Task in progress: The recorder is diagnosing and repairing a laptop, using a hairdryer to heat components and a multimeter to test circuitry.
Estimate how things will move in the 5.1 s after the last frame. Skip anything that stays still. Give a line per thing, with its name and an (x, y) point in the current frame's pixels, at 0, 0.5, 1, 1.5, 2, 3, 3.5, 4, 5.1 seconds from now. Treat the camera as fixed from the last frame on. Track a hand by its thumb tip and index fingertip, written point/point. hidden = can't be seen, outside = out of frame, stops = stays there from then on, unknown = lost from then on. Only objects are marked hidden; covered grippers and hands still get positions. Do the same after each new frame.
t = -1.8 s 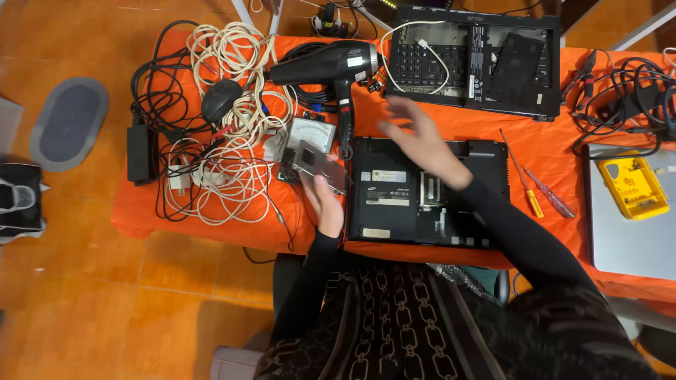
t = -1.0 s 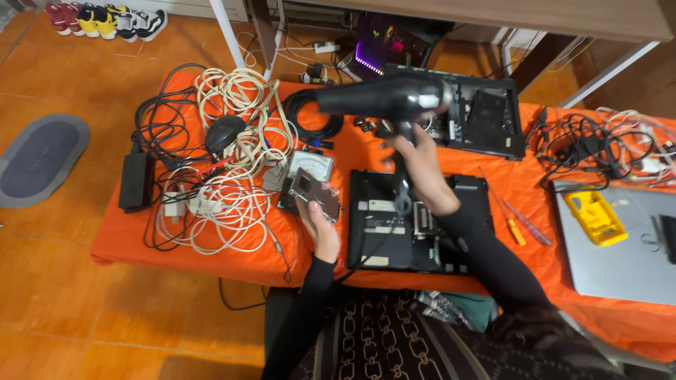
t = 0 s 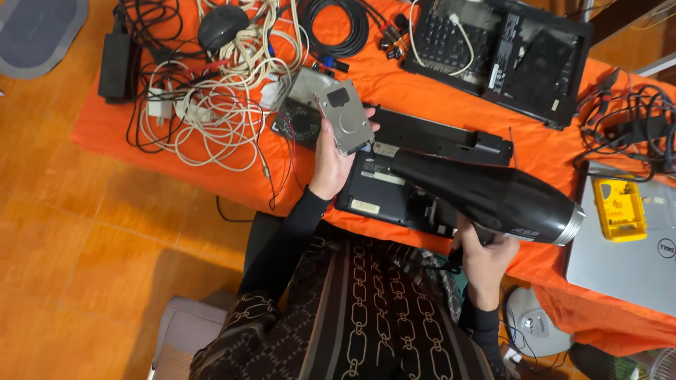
black hair dryer: (491, 198) (485, 195) (511, 191) (526, 212) (519, 202) (495, 187) (495, 182) (513, 184) (525, 194)
silver drive in metal caddy: (346, 117) (352, 122) (356, 126) (355, 122) (358, 114) (362, 122) (360, 127) (364, 125) (376, 119)
left hand: (320, 121)/(353, 104) (336, 133)/(358, 99) (341, 134)/(359, 103) (342, 130)/(365, 104) (347, 114)/(368, 103) (355, 119)/(370, 105) (354, 125)/(367, 110) (358, 124)/(369, 109) (391, 142)/(375, 96)
right hand: (463, 218)/(465, 216) (458, 214)/(466, 209) (479, 217)/(474, 223) (491, 228)/(491, 222) (483, 220)/(489, 215) (467, 212)/(473, 209) (465, 207)/(471, 204) (477, 208)/(480, 204) (480, 219)/(477, 218)

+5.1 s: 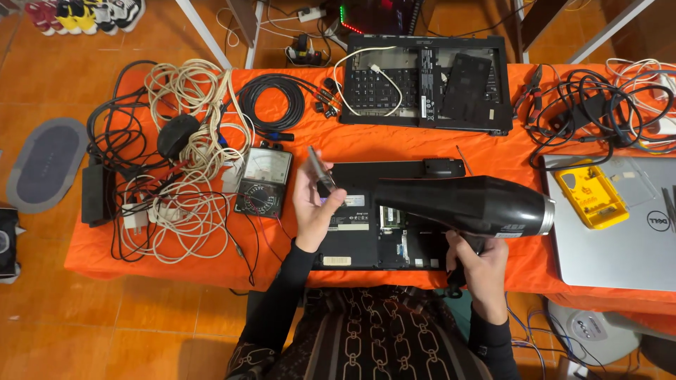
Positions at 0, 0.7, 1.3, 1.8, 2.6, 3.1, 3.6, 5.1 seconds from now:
black hair dryer: (472, 206) (493, 212) (490, 214) (470, 215) (469, 214) (462, 213) (455, 197) (497, 229)
silver drive in metal caddy: (321, 174) (341, 179) (332, 185) (315, 186) (326, 175) (324, 179) (332, 179) (368, 183)
left hand: (340, 191)/(316, 154) (356, 191)/(326, 160) (355, 191)/(323, 167) (329, 180)/(330, 170) (288, 182)/(317, 151) (299, 189)/(313, 154) (307, 188)/(323, 155) (389, 188)/(358, 153)
right hand: (452, 235)/(450, 234) (461, 235)/(460, 234) (461, 236)/(460, 234) (446, 240)/(446, 233) (447, 237)/(446, 231) (440, 234)/(443, 231) (437, 221)/(440, 216) (478, 253)/(482, 248)

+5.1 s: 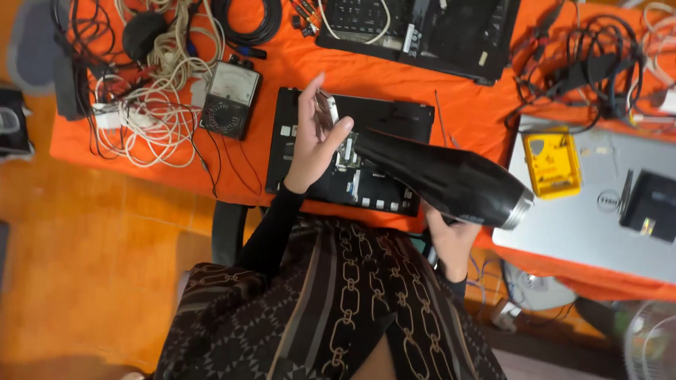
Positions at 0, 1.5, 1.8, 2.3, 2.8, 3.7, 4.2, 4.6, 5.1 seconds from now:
black hair dryer: (452, 182) (484, 221) (468, 218) (443, 205) (428, 191) (447, 217) (478, 239) (489, 228) (454, 231)
silver drive in metal caddy: (325, 112) (284, 123) (280, 126) (278, 125) (286, 132) (285, 118) (289, 113) stops
left hand: (346, 121)/(319, 77) (264, 118)/(269, 93) (262, 124)/(267, 96) (258, 122)/(263, 93) (266, 124)/(273, 97) (271, 107)/(276, 82) stops
right hand: (427, 201)/(432, 197) (473, 245)/(486, 216) (459, 241)/(474, 219) (439, 232)/(447, 204) (428, 220)/(443, 196) (481, 251)/(493, 240) (496, 268)/(516, 261) (503, 264)/(533, 235) (481, 252)/(498, 247)

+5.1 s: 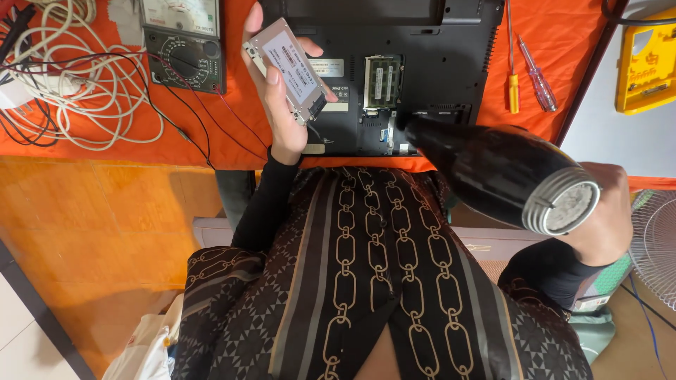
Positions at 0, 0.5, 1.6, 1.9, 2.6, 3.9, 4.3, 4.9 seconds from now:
black hair dryer: (505, 175) (492, 164) (515, 148) (533, 150) (524, 184) (451, 174) (453, 175) (526, 204)
silver drive in metal caddy: (287, 71) (284, 74) (278, 74) (273, 91) (246, 70) (249, 86) (255, 85) (256, 85)
small black drive connector: (317, 104) (313, 108) (298, 112) (285, 129) (264, 113) (267, 127) stops
left hand: (263, 76)/(254, 18) (264, 75)/(253, 14) (258, 68)/(269, 12) (256, 82)/(275, 24) (208, 57)/outside (220, 70)/(247, 13) (223, 72)/(253, 13) (227, 75)/(253, 12)
right hand: (537, 199)/(561, 195) (531, 196)/(553, 168) (518, 181)/(547, 164) (520, 195)/(555, 208) (503, 213)/(527, 220) (446, 206)/(474, 206) (452, 207)/(479, 199) (493, 220)/(531, 215)

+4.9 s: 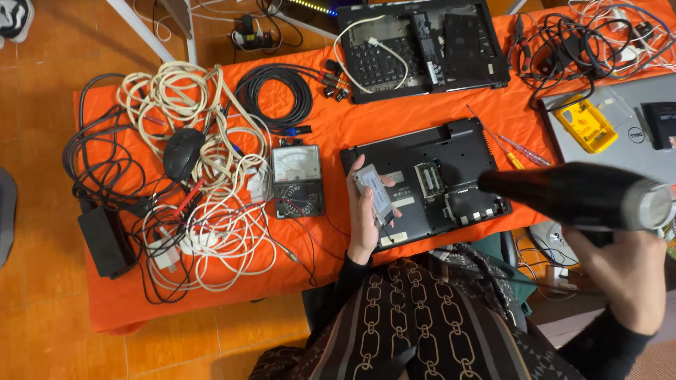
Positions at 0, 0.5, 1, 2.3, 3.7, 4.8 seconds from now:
black hair dryer: (581, 196) (485, 58) (295, 49) (273, 55) stops
silver drive in metal caddy: (374, 193) (333, 214) (322, 213) (345, 180) (395, 106) (417, 96)
small black drive connector: (388, 216) (363, 225) (352, 222) (365, 192) (422, 112) (444, 83)
black Samsung laptop with exposed memory bay: (426, 182) (426, 182) (426, 182) (415, 166) (420, 144) (420, 144)
left hand: (364, 188)/(362, 158) (313, 228)/(298, 187) (299, 228)/(285, 187) (334, 169)/(314, 151) (385, 106)/(371, 80) (400, 111)/(401, 102)
right hand: (566, 230)/(586, 216) (476, 113)/(484, 115) (304, 76)/(304, 77) (404, 150)/(395, 131) (425, 117)/(423, 98) (445, 93)/(435, 93)

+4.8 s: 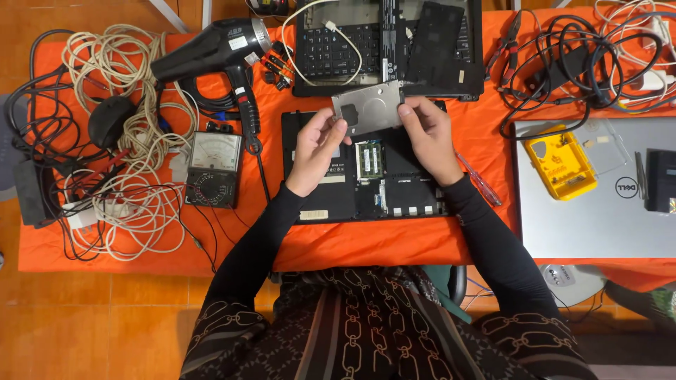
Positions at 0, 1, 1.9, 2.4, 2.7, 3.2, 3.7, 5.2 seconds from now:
silver drive in metal caddy: (369, 109) (372, 134) (372, 137) (364, 130) (359, 128) (355, 128) stops
small black drive connector: (402, 97) hidden hidden hidden (403, 117) (402, 116) (400, 109) (407, 108)
left hand: (343, 125)/(351, 113) (375, 160)/(361, 105) (379, 162)/(367, 107) (372, 155)/(353, 103) (368, 150)/(348, 103) (366, 148)/(345, 106) stops
right hand: (401, 109)/(395, 106) (390, 119)/(394, 134) (391, 117)/(395, 137) (415, 97)/(415, 120) (411, 99)/(391, 116) (410, 101)/(395, 96) (407, 102)/(396, 95) (410, 101)/(400, 88)

